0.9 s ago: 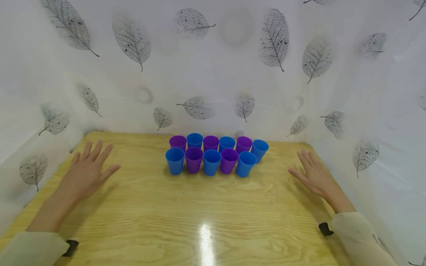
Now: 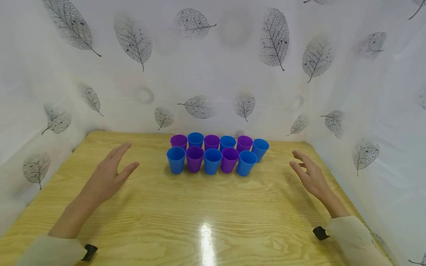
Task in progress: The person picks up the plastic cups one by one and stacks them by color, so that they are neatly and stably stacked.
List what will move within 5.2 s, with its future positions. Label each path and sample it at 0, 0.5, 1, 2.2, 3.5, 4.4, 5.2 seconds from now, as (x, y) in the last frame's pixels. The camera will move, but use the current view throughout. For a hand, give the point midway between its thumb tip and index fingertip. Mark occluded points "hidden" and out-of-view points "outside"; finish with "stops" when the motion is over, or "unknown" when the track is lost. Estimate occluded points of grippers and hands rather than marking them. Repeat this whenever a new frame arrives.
blue plastic cup: (176, 160) (176, 160) (176, 160) (176, 160) (174, 164) (174, 179) (177, 188)
blue plastic cup: (246, 163) (246, 163) (246, 163) (246, 163) (249, 165) (252, 171) (240, 177)
left hand: (133, 153) (145, 152) (160, 155) (172, 154) (174, 160) (173, 174) (178, 184)
right hand: (292, 156) (281, 156) (267, 160) (249, 158) (249, 160) (252, 167) (239, 173)

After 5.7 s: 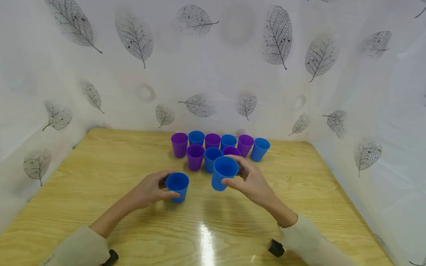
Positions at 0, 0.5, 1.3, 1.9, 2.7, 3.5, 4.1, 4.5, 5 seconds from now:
blue plastic cup: (224, 173) (208, 166) (185, 164) (178, 169) (178, 180) (178, 180) (178, 180) (178, 181) hidden
right hand: (222, 169) (206, 162) (184, 158) (176, 165) (186, 166) (213, 152) (221, 148) (218, 150) (214, 152)

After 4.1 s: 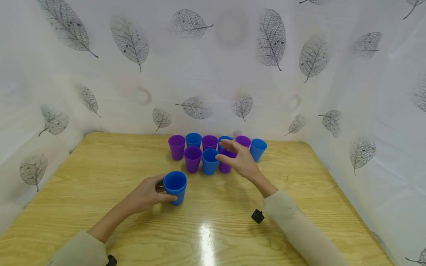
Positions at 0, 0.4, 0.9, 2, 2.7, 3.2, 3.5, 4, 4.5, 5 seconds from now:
blue plastic cup: (210, 162) (210, 162) (210, 162) (212, 160) (216, 151) (216, 154) (212, 159) (201, 161) (191, 163) (180, 166)
right hand: (218, 149) (215, 151) (211, 154) (210, 157) (215, 147) (214, 149) (212, 152) (201, 154) (186, 153) (177, 159)

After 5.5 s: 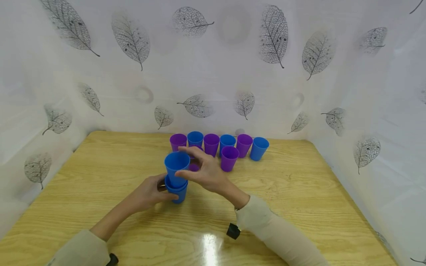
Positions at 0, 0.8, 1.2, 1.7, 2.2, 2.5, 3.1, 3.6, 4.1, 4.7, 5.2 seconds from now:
blue plastic cup: (177, 168) (176, 177) stops
right hand: (177, 161) (196, 162) (217, 159) (243, 155) (270, 152) (279, 152) (275, 150) (266, 148) (260, 146) (258, 145) (264, 146)

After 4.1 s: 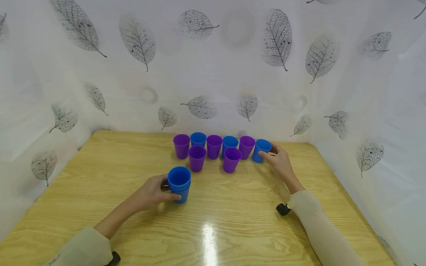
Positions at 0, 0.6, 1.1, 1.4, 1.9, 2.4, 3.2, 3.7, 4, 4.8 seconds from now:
blue plastic cup: (262, 151) (262, 150) (267, 152) (269, 154) (271, 158) (264, 163) (247, 167) (231, 167) (224, 167) (207, 160)
right hand: (263, 147) (261, 146) (266, 148) (269, 150) (270, 155) (264, 159) (245, 164) (228, 163) (220, 163) (203, 155)

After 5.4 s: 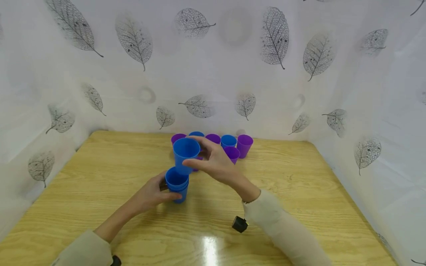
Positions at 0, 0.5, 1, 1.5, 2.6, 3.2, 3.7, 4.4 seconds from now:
blue plastic cup: (186, 155) (177, 160) (176, 167) (177, 173) stops
right hand: (184, 150) (175, 155) (176, 161) (192, 157) (231, 135) (233, 132) (227, 137) (225, 139)

